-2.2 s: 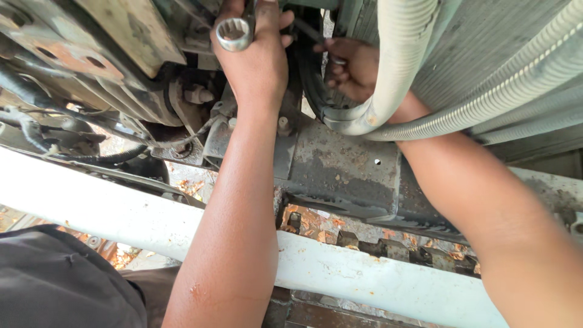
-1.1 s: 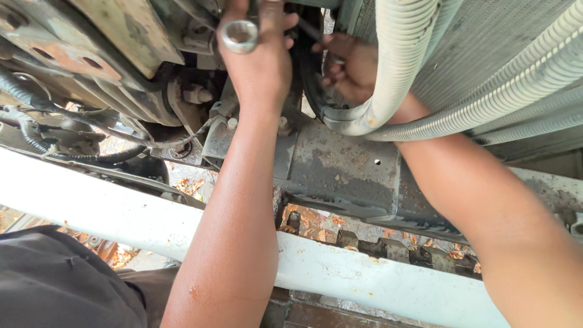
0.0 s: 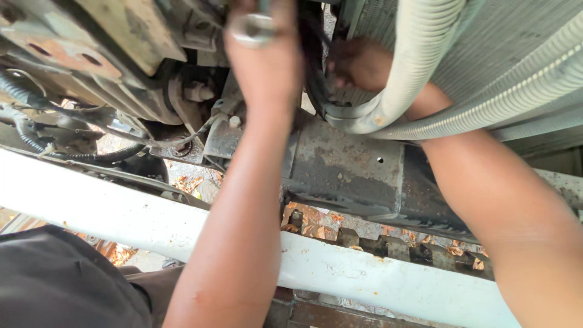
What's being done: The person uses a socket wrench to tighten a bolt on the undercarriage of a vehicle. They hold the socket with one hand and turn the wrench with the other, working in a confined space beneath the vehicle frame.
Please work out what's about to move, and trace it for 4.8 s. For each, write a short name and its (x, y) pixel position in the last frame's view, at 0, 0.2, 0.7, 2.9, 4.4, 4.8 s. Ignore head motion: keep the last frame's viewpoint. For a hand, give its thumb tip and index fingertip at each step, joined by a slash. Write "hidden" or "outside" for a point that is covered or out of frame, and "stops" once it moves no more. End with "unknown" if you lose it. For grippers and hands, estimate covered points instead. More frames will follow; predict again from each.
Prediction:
silver ring spanner: (253, 28) (226, 28) (225, 24) (232, 32) hidden (241, 30)
left hand: outside/(279, 6) outside (259, 2)/(270, 4) (267, 8)/(274, 31) unknown
right hand: (328, 64)/(327, 61) (338, 48)/(337, 51) (336, 30)/(331, 43) (334, 24)/(329, 38) (339, 32)/(335, 45) (323, 41)/(319, 53)

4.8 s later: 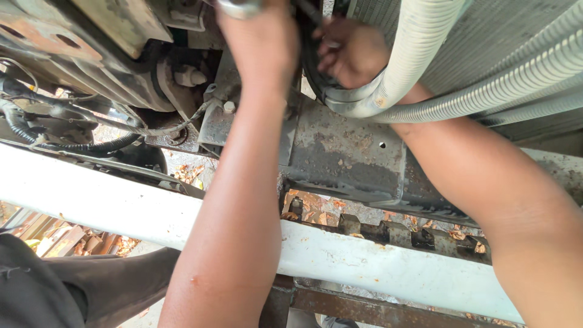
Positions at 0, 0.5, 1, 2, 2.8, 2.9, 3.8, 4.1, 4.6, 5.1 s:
silver ring spanner: (239, 7) (330, 8) (209, 3) (313, 6) hidden hidden (355, 10) (231, 1) hidden hidden
dark metal socket wrench: (312, 13) (319, 11) (326, 9) hidden (333, 16) (334, 16) (323, 12) stops
left hand: outside (327, 7)/(317, 9) outside outside/(319, 15) unknown
right hand: (326, 22)/(321, 35) (335, 47)/(323, 50) (339, 11)/(336, 29) (330, 53)/(327, 51) (342, 8)/(342, 16) (340, 6)/(338, 20) (325, 42)/(319, 44) (333, 26)/(328, 38) (335, 12)/(327, 32) (324, 14)/(320, 32)

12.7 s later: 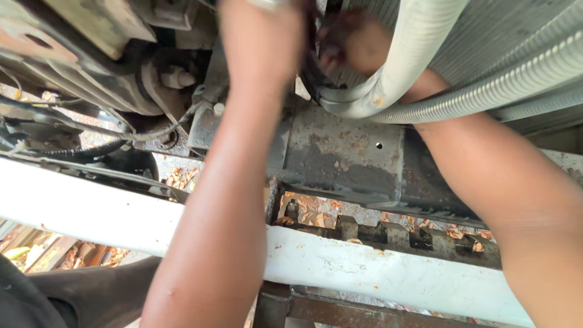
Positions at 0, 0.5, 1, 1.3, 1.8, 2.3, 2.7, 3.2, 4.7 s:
silver ring spanner: (269, 3) hidden hidden hidden (371, 35) (333, 14) (335, 15) (343, 20) hidden
dark metal socket wrench: hidden (323, 15) (326, 14) (315, 13) (268, 21) hidden hidden hidden (309, 7)
right hand: (323, 29)/(319, 38) (328, 14)/(326, 32) (327, 6)/(326, 28) (320, 13)/(314, 33) (354, 11)/(328, 15) (308, 35)/(297, 44) (301, 46)/(293, 45) (319, 32)/(305, 28) (333, 12)/(327, 21)

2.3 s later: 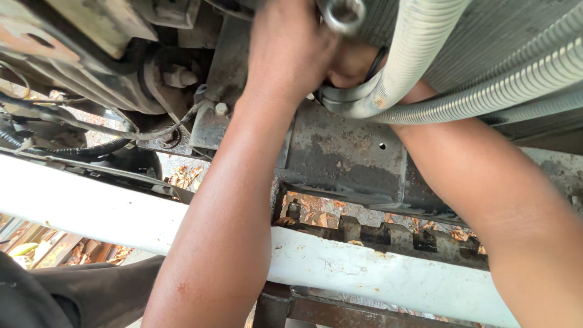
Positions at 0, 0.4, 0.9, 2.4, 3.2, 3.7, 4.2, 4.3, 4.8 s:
silver ring spanner: (343, 14) (345, 15) (353, 20) hidden hidden (384, 29) hidden hidden hidden
dark metal socket wrench: hidden hidden hidden (318, 7) (302, 10) (275, 5) (305, 6) stops
left hand: (337, 12)/outside (340, 14)/(323, 1) (348, 3)/outside unknown
right hand: (316, 34)/(305, 43) (308, 45)/(301, 44) (328, 32)/(313, 28) (342, 12)/(335, 21) (323, 20)/(316, 29) (352, 14)/(318, 21) (334, 23)/(320, 34) (334, 19)/(321, 30) (327, 15)/(315, 26)

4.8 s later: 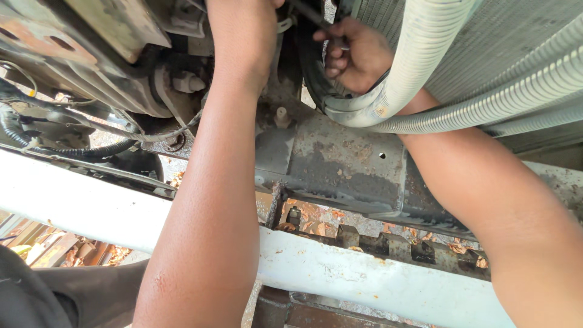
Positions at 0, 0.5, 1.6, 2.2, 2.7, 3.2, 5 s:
silver ring spanner: hidden hidden hidden hidden (360, 13) (380, 20) hidden
dark metal socket wrench: (313, 16) (315, 16) (324, 22) (331, 18) hidden hidden (317, 23)
right hand: (334, 29)/(322, 39) (334, 27)/(322, 39) (348, 27)/(336, 36) (346, 23)/(330, 31) (334, 27)/(317, 31) (328, 55)/(322, 58) (329, 33)/(321, 46)

